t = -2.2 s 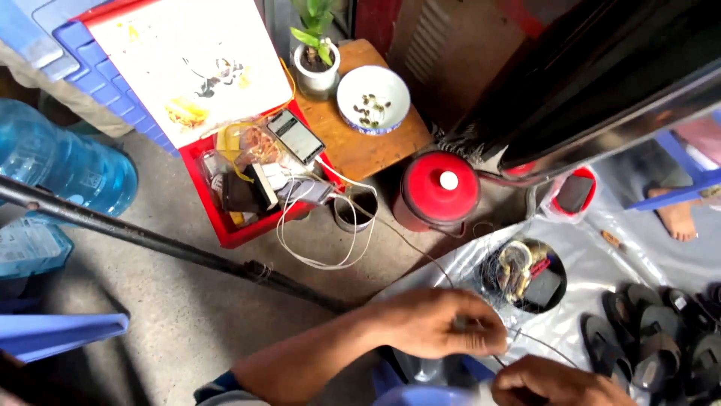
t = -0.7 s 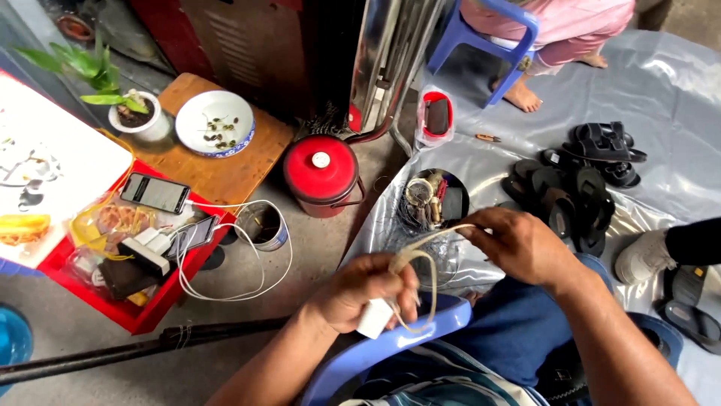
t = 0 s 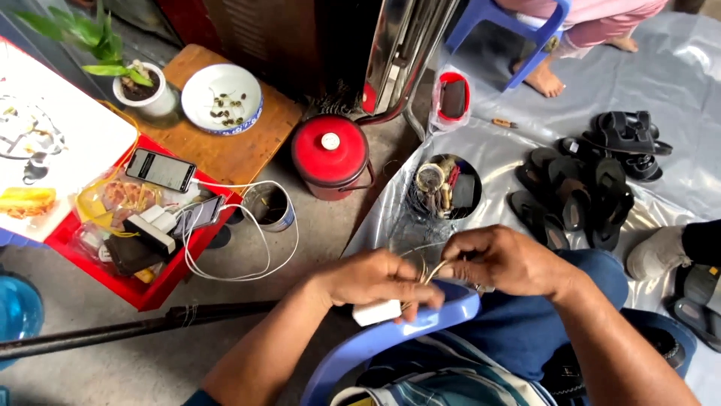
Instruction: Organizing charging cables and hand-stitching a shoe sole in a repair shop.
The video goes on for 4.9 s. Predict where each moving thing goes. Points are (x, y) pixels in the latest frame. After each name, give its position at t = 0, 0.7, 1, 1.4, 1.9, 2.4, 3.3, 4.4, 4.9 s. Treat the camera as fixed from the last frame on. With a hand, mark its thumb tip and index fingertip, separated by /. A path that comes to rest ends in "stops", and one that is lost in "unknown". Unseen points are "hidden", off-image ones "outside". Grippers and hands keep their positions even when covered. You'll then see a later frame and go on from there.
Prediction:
white charger with coiled beige cable: (381, 309) (390, 302) (382, 296) (36, 217) (102, 257) (90, 261) (67, 268) (105, 270) (105, 270)
white plug adapter: hidden hidden hidden (458, 264) (454, 272) (449, 279) (450, 284) (423, 258) (247, 239)
white charging cable: hidden hidden hidden (401, 281) (373, 293) (367, 297) (371, 293) (377, 282) (286, 271)
white and black power strip: (152, 230) (152, 230) (152, 230) (152, 230) (152, 230) (152, 230) (152, 230) (117, 237) (182, 238)
left hand: (426, 298)/(426, 310) (421, 300)/(423, 301) (395, 289)/(398, 300) outside/(17, 198) (62, 245)/(77, 250) (80, 233)/(65, 215) (103, 238)/(79, 232) (102, 239)/(126, 234) (163, 246)/(188, 234)
right hand: (444, 269)/(444, 265) (445, 287)/(432, 276) (426, 273)/(414, 267) (444, 211)/(432, 222) (445, 232)/(434, 243) (437, 238)/(427, 249) (440, 245)/(431, 251) (413, 256)/(411, 253) (258, 247)/(229, 233)

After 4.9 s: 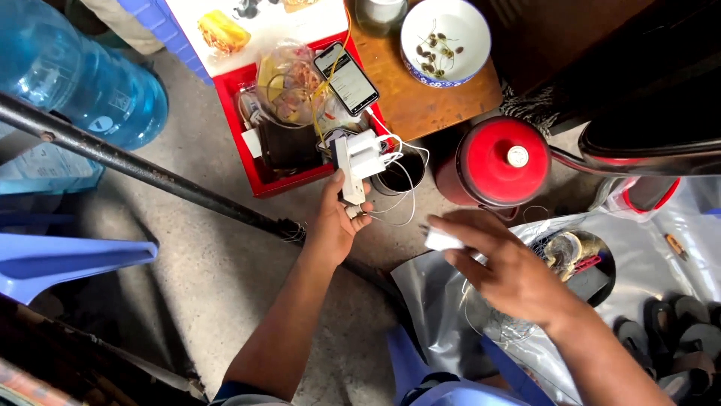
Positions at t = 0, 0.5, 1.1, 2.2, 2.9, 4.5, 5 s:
white plug adapter: (444, 239) (398, 189) (388, 194) (396, 192) (300, 125) hidden hidden
white charging cable: (469, 307) (447, 273) hidden hidden (476, 227) hidden outside
white and black power strip: (350, 169) (368, 167) (372, 175) (366, 173) (290, 96) hidden hidden
left hand: (340, 172)/(357, 170) (363, 171)/(376, 180) (367, 180)/(380, 185) (385, 186)/(396, 182) (310, 116)/(300, 106) (312, 92)/(278, 76) outside
right hand: (449, 254)/(429, 219) (407, 210)/(404, 179) (397, 203)/(390, 185) (417, 227)/(399, 185) (633, 351)/(634, 347) unknown

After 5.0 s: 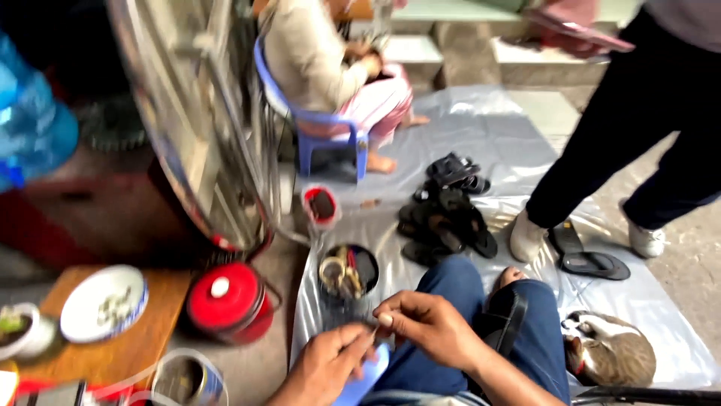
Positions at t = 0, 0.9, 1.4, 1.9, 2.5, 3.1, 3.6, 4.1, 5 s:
smartphone in pink case: (580, 32) (569, 99) (528, 157) (482, 254) (445, 290) (450, 295) (439, 298) (458, 289) (458, 292)
left hand: (370, 338)/(384, 325) (364, 353)/(371, 355) (364, 350)/(372, 351) (375, 339)/(382, 336) (372, 348)/(378, 345) (373, 348)/(375, 344) stops
right hand: (385, 316)/(380, 317) (626, 70)/(591, 106) (549, 182)/(537, 176) (453, 286)/(453, 262) (437, 326)/(433, 300) (441, 311)/(440, 304) (434, 320)/(433, 308) (458, 310)/(449, 292) (460, 302)/(450, 291)

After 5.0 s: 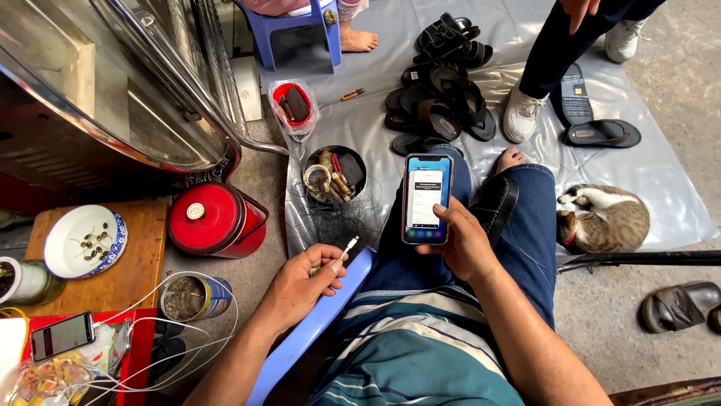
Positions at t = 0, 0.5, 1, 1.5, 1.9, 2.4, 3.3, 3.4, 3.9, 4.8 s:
white charging cable: (345, 251) (326, 231) (311, 298) (312, 293) (309, 273) (305, 279) (305, 280) (305, 280) (313, 275) (262, 315)
smartphone in pink case: (427, 200) (417, 209) (339, 255) (339, 254) (337, 248) (336, 245) (336, 246) (336, 246) (346, 262) (363, 163)
left hand: (338, 265)/(342, 258) (319, 245)/(315, 226) (331, 232)/(326, 231) (325, 230)/(325, 234) (294, 216)/(313, 230) (296, 218)/(313, 224) (294, 218)/(312, 224) (295, 218)/(312, 224) (311, 220)/(328, 220) (327, 238)/(340, 236)
right hand: (435, 206)/(426, 193) (428, 211)/(414, 203) (361, 228)/(331, 249) (364, 230)/(332, 251) (372, 236)/(341, 242) (373, 253)/(342, 238) (369, 252)/(339, 241) (370, 249)/(340, 244) (368, 239)/(324, 267) (395, 165)/(331, 148)

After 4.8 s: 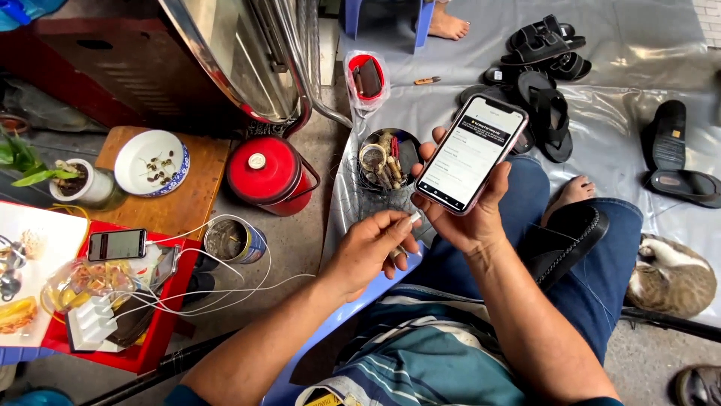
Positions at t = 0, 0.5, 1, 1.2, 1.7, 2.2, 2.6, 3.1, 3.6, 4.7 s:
white charging cable: (310, 275) (290, 270) (288, 270) (287, 270) (272, 271) (221, 289) (225, 285) (229, 302) (131, 325) (131, 325)
smartphone in pink case: (471, 153) (433, 154) (436, 149) (435, 152) (411, 148) (343, 177) (303, 208) (213, 198) outside (23, 291)
left hand: (408, 220)/(417, 222) (396, 208)/(408, 216) (396, 208)/(409, 215) (397, 209)/(410, 215) (393, 210)/(406, 218) (307, 209)/(340, 207) (303, 234)/(324, 229) (212, 245)/(218, 233) (4, 329)/(5, 314) (37, 313)/(44, 303)
right hand: (512, 165)/(436, 130) (472, 159)/(406, 138) (470, 160)/(412, 129) (465, 165)/(412, 129) (438, 166)/(394, 133) (370, 187)/(351, 161) (329, 217)/(309, 196) (311, 198)/(288, 204) (377, 191)/(361, 204) (379, 190)/(371, 208)

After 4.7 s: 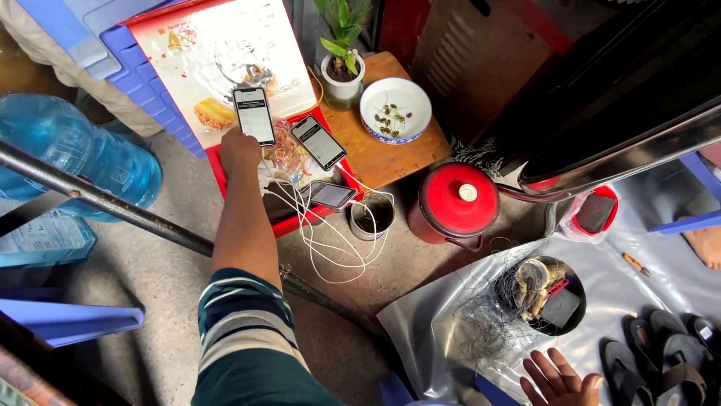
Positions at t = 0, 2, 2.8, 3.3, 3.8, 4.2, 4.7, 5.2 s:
smartphone with purplish screen: (330, 195) (330, 195) (329, 193) (339, 198) (300, 172) (261, 181) (251, 180) (265, 175)
left hand: (245, 139)/(253, 135) (312, 158)/(317, 150) (340, 200)/(350, 203) (357, 215)/(355, 208) (315, 204)/(309, 202) (275, 207)/(286, 207) (263, 213)/(260, 208) (277, 201)/(276, 198)

